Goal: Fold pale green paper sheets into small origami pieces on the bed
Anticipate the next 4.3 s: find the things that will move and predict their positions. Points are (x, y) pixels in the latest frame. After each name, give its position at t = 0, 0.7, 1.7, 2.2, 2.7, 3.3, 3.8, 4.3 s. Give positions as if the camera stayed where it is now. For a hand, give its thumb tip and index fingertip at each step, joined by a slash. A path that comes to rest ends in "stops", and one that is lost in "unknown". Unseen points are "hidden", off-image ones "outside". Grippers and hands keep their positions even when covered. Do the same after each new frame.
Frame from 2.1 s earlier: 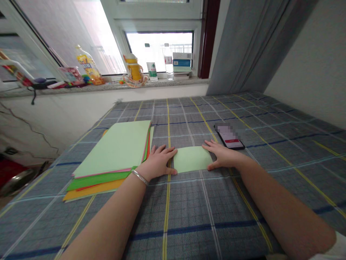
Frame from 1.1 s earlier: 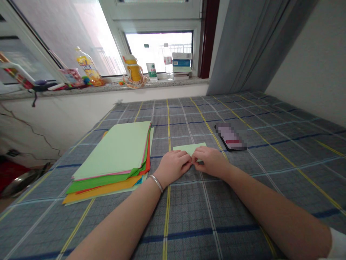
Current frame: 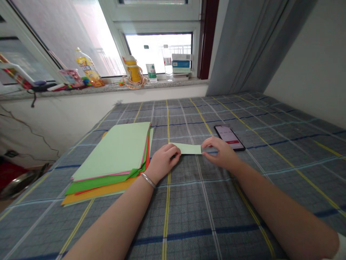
folded pale green paper sheet: (188, 149) (187, 151) (187, 150) (193, 145) (190, 148) (189, 151) (189, 152) (191, 146)
left hand: (179, 154)/(180, 156) (190, 162)/(187, 162) (185, 157)/(183, 158) (172, 153)/(171, 155) (178, 154)/(175, 155) (178, 165)/(169, 163) (176, 155)/(170, 153) (174, 150)/(172, 150)
right hand: (206, 152)/(204, 150) (192, 159)/(194, 161) (198, 156)/(199, 158) (209, 150)/(210, 152) (205, 153)/(206, 155) (210, 158)/(212, 159) (203, 154)/(208, 152) (206, 148)/(210, 147)

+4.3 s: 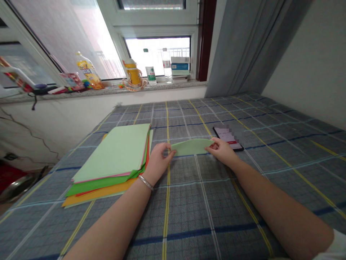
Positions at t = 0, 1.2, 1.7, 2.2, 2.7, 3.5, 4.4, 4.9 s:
folded pale green paper sheet: (190, 147) (193, 155) (188, 149) (190, 151) (190, 150) stops
left hand: (173, 151)/(172, 151) (175, 158)/(177, 155) (174, 154)/(172, 158) (178, 156)/(179, 156) (180, 163)/(180, 162) (181, 161)/(180, 162) (180, 164)/(178, 159) (179, 164)/(177, 156)
right hand: (205, 148)/(209, 148) (213, 146)/(211, 147) (209, 162)/(196, 155) (206, 174)/(187, 165) (196, 173)/(190, 169) (193, 155)/(199, 156) (195, 155)/(202, 156) (195, 155)/(199, 149)

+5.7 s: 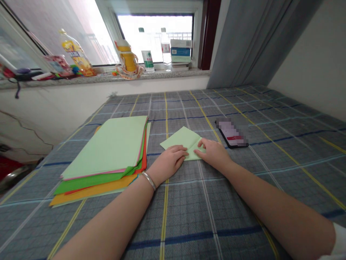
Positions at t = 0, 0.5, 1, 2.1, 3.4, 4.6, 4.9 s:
left hand: (184, 158)/(190, 157) (187, 155)/(192, 149) (188, 157)/(192, 149) (187, 163)/(190, 156) (189, 160)/(188, 159) (188, 157)/(188, 155) (189, 157)/(189, 154)
right hand: (196, 151)/(200, 147) (195, 150)/(197, 146) (191, 157)/(197, 147) (196, 159)/(197, 147) (192, 157)/(193, 158) (200, 154)/(201, 156) (210, 150)/(210, 153)

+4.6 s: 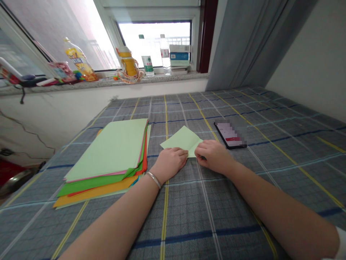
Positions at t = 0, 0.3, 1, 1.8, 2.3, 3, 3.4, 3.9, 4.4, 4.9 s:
folded pale green paper sheet: (188, 144) (189, 144) (190, 145) (190, 145) (190, 144) (193, 143) (190, 145) (187, 142) (177, 135) (175, 131)
left hand: (187, 158)/(188, 156) (188, 158)/(188, 156) (188, 159)/(189, 157) (190, 165)/(190, 163) (191, 159)/(186, 160) (178, 154)/(175, 155) (187, 158)/(191, 154) (180, 154)/(183, 150) (172, 146)/(175, 148) (171, 140)/(171, 133)
right hand: (199, 155)/(200, 157) (208, 151)/(209, 154) (223, 156)/(224, 158) (196, 164)/(197, 156) (193, 157)/(196, 160) (205, 153)/(206, 156) (201, 155)/(202, 158) (211, 150)/(211, 153) (207, 148)/(209, 150) (198, 150)/(199, 138)

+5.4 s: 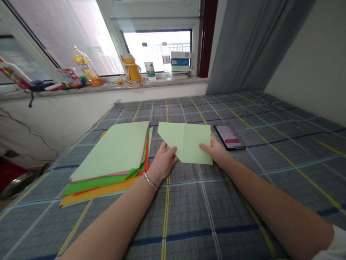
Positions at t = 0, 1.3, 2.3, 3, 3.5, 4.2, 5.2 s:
folded pale green paper sheet: (188, 142) (192, 154) stops
left hand: (178, 148)/(176, 140) (176, 155)/(175, 144) (180, 159)/(181, 145) (187, 169)/(190, 155) (184, 167)/(187, 152) (177, 166)/(186, 153) (185, 165)/(192, 155)
right hand: (198, 144)/(200, 137) (217, 159)/(201, 151) (198, 158)/(204, 160) (199, 157)/(204, 159) (198, 156)/(203, 156) stops

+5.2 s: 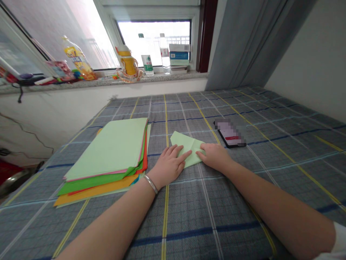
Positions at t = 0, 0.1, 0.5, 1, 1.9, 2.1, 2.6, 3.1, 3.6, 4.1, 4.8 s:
left hand: (184, 162)/(191, 152) (186, 162)/(192, 152) (189, 161)/(192, 151) (190, 162)/(192, 150) (174, 168)/(183, 152) (184, 159)/(188, 148) (190, 165)/(194, 152) unknown
right hand: (198, 152)/(203, 153) (197, 152)/(203, 152) (196, 153)/(196, 151) (191, 159)/(195, 153) (192, 165)/(193, 152) (192, 164)/(194, 152) (198, 163)/(203, 153) (213, 158)/(219, 156) (215, 150)/(211, 151) (197, 165)/(193, 161) (194, 153)/(194, 154)

